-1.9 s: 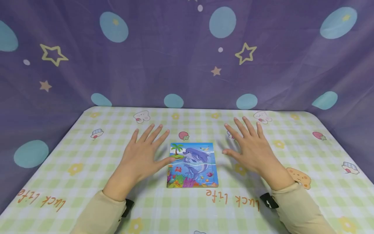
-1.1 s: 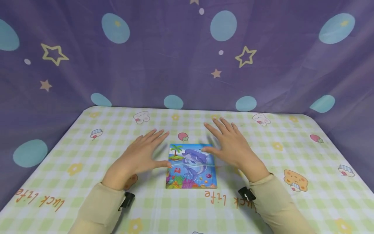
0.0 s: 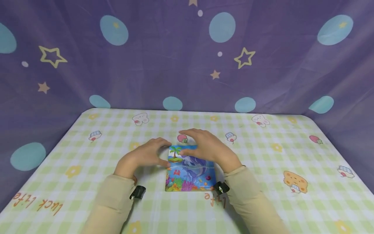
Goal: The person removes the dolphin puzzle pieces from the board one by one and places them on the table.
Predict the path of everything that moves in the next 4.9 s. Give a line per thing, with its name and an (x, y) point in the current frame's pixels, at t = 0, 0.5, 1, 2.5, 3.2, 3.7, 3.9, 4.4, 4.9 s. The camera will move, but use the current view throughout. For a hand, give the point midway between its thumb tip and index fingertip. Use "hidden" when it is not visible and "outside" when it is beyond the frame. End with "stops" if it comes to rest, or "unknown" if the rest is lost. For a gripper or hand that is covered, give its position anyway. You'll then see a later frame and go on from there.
palm tree puzzle piece: (175, 152) (175, 152) (175, 152) (175, 153) (177, 150) (191, 140) (197, 136) (211, 133) (215, 134)
right hand: (175, 143) (174, 145) (172, 151) (172, 155) (174, 148) (187, 136) (194, 132) (208, 129) (213, 131)

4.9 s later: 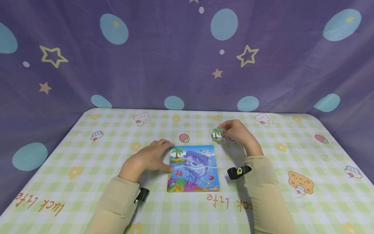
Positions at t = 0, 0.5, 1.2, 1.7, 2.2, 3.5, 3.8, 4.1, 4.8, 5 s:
right hand: (215, 131) (215, 133) (203, 132) (189, 146) (186, 154) (186, 153) (185, 150) (185, 151) (188, 149) (190, 147)

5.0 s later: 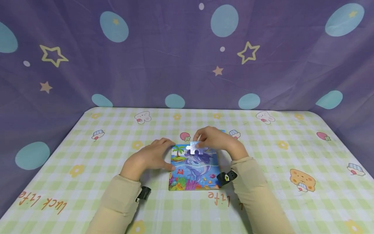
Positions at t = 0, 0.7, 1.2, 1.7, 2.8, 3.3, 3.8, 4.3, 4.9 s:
dolphin head puzzle piece: (195, 147) (204, 139) (211, 135) (218, 131) (233, 125) (235, 129) (235, 133) stops
right hand: (191, 145) (200, 136) (206, 131) (213, 127) (228, 121) (230, 124) (230, 128) (231, 129) (236, 129)

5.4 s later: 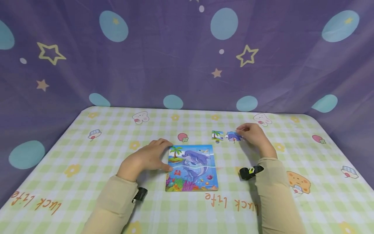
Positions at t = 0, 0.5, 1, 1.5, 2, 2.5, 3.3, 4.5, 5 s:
right hand: (233, 131) (227, 131) (215, 135) (203, 143) (199, 149) (199, 155) (199, 154) (200, 149) (201, 148)

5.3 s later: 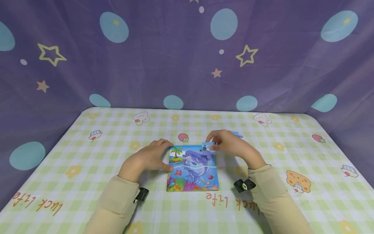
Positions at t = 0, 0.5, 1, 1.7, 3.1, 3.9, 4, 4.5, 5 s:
sky and dolphin back corner puzzle piece: (207, 148) (215, 145) (221, 142) (232, 139) (246, 134) (248, 135) stops
right hand: (204, 146) (211, 143) (217, 140) (228, 136) (243, 130) (247, 132) (247, 132) (247, 132) (238, 130)

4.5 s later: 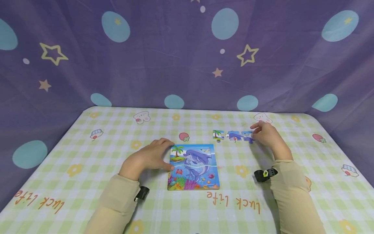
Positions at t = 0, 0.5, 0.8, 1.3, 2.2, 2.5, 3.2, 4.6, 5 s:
right hand: (247, 131) (239, 129) (231, 129) (220, 132) (197, 141) (191, 145) (178, 158) (179, 164) (179, 160)

